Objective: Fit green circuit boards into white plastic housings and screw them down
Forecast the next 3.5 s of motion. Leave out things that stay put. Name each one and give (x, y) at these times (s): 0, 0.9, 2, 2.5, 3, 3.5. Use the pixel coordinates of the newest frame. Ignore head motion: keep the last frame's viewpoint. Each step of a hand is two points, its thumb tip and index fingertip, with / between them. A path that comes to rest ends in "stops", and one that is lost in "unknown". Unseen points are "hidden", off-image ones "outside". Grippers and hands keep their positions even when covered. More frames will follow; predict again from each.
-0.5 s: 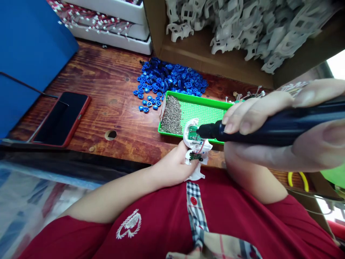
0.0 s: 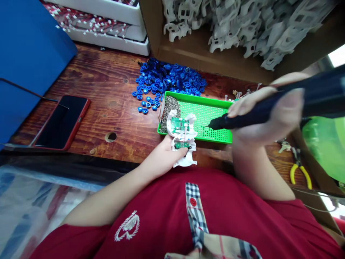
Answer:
white plastic housing with green circuit boards: (183, 137) (179, 133) (185, 134) (184, 136) (172, 127) (174, 128)
black electric screwdriver: (275, 106) (266, 95) hidden hidden (265, 114) (267, 100)
left hand: (192, 148)/(189, 134) (189, 144)/(186, 133) (197, 150)/(191, 129) (192, 152)/(188, 128) (186, 142)/(179, 126) (186, 142)/(179, 122)
right hand: (290, 93)/(280, 89) (235, 100)/(233, 96) unknown

